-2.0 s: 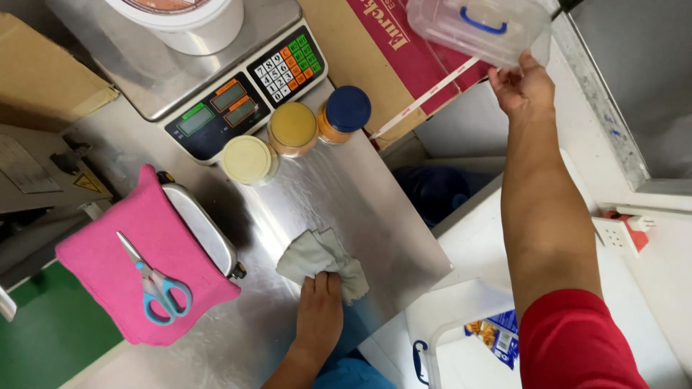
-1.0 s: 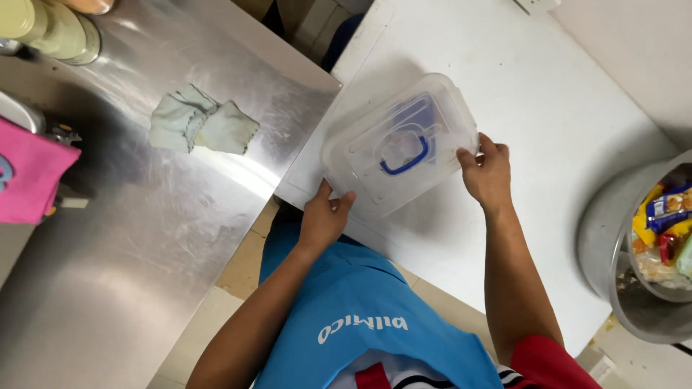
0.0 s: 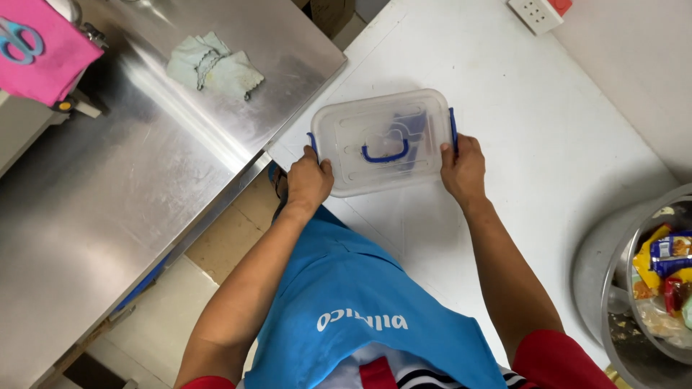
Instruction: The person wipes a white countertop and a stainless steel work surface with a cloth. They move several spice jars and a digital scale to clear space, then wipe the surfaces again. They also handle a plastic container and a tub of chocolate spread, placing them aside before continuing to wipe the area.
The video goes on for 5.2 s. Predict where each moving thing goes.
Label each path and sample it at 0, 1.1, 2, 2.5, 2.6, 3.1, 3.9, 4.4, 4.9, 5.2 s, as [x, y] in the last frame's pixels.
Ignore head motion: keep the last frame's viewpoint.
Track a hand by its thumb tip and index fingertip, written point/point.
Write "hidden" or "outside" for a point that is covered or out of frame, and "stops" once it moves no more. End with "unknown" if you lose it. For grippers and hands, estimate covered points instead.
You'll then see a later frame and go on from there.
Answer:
clear plastic lid with blue handle: [382, 140] [320, 255] outside outside outside outside hidden hidden hidden hidden
clear plastic container with blue latches: [382, 148] [325, 255] outside outside outside outside hidden hidden hidden hidden
pale green wiping cloth: [214, 68] [214, 68] [214, 68] [214, 68] [214, 68] [214, 68] outside [225, 108] [90, 215] [97, 154]
left hand: [325, 161]/[308, 149] [231, 274]/[230, 268] [155, 292]/[155, 286] unknown
right hand: [447, 144]/[454, 139] [370, 270]/[374, 262] [381, 44]/[388, 51] outside outside outside outside [228, 136]/[221, 130] [101, 247]/[73, 239] [87, 187]/[71, 159]

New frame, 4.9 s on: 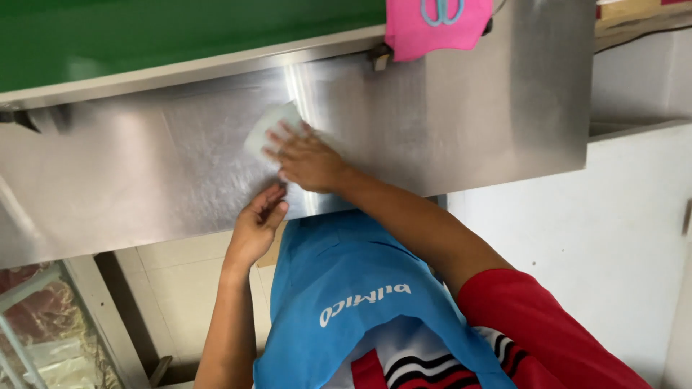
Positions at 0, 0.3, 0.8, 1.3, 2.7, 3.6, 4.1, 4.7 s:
pale green wiping cloth: [281, 135] [329, 87] [301, 158] [564, 122] hidden [45, 157] [58, 168] [130, 130]
left hand: [288, 204]/[279, 185] [228, 241]/[221, 225] [256, 238]/[250, 220] [295, 250]/[289, 229] [127, 320]/[155, 317] [49, 317]/[66, 306] outside [36, 281]/[48, 269]
right hand: [278, 173]/[260, 151] [300, 110]/[309, 77] [296, 188]/[292, 172] [573, 127]/[568, 125] [28, 287]/outside [32, 170]/[1, 136] [49, 183]/[13, 156] [92, 153]/[114, 136]

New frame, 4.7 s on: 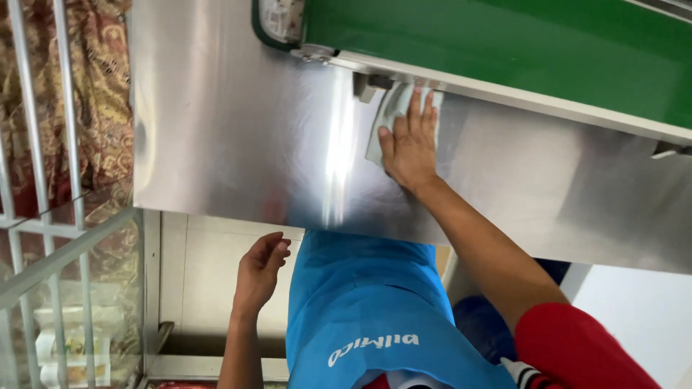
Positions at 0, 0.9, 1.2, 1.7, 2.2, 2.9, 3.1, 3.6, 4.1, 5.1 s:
pale green wiping cloth: [402, 122] [473, 140] [663, 210] [533, 239] outside outside [655, 191] outside outside outside
left hand: [284, 246]/[283, 234] [362, 285]/[363, 291] [433, 290]/[415, 291] [496, 297]/[463, 282] [500, 290]/[475, 293] [539, 304]/[505, 295] [544, 306]/[520, 305] [545, 305]/[520, 306] outside/[671, 271] outside
right hand: [376, 134]/[394, 124] [454, 156]/[463, 125] [655, 210]/[682, 203] [517, 253]/[529, 236] outside/[686, 295] outside [640, 205]/[654, 189] outside outside outside

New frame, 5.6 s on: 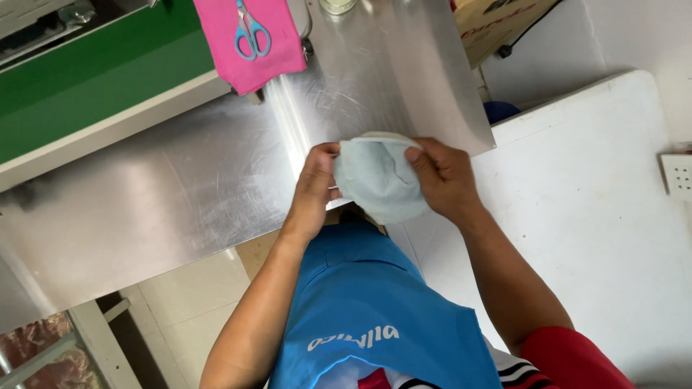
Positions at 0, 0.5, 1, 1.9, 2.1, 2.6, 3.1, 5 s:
pale green wiping cloth: [381, 176] [384, 197] [376, 158] [424, 48] [400, 56] [316, 198] [332, 160] [625, 233]
left hand: [320, 150]/[342, 150] [368, 182]/[371, 174] [349, 208]/[359, 205] [291, 278]/[283, 274] [279, 297]/[293, 308] [271, 302]/[274, 303] [258, 372]/[277, 376] unknown
right hand: [413, 148]/[398, 147] [421, 178]/[410, 167] [418, 199]/[412, 197] [398, 34]/[407, 10] [368, 50]/[385, 23] [303, 226]/[286, 209] [315, 173]/[320, 146] [635, 230]/[653, 233]

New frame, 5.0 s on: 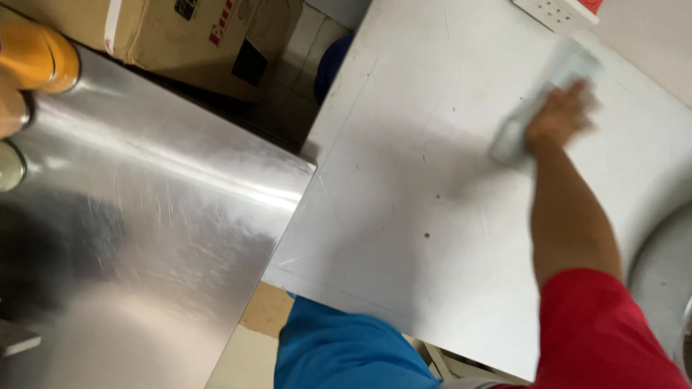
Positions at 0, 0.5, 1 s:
pale green wiping cloth: [546, 103] [459, 53] [351, 158]
right hand: [552, 96]/[576, 82] [456, 14]/outside [320, 186]/[318, 149]

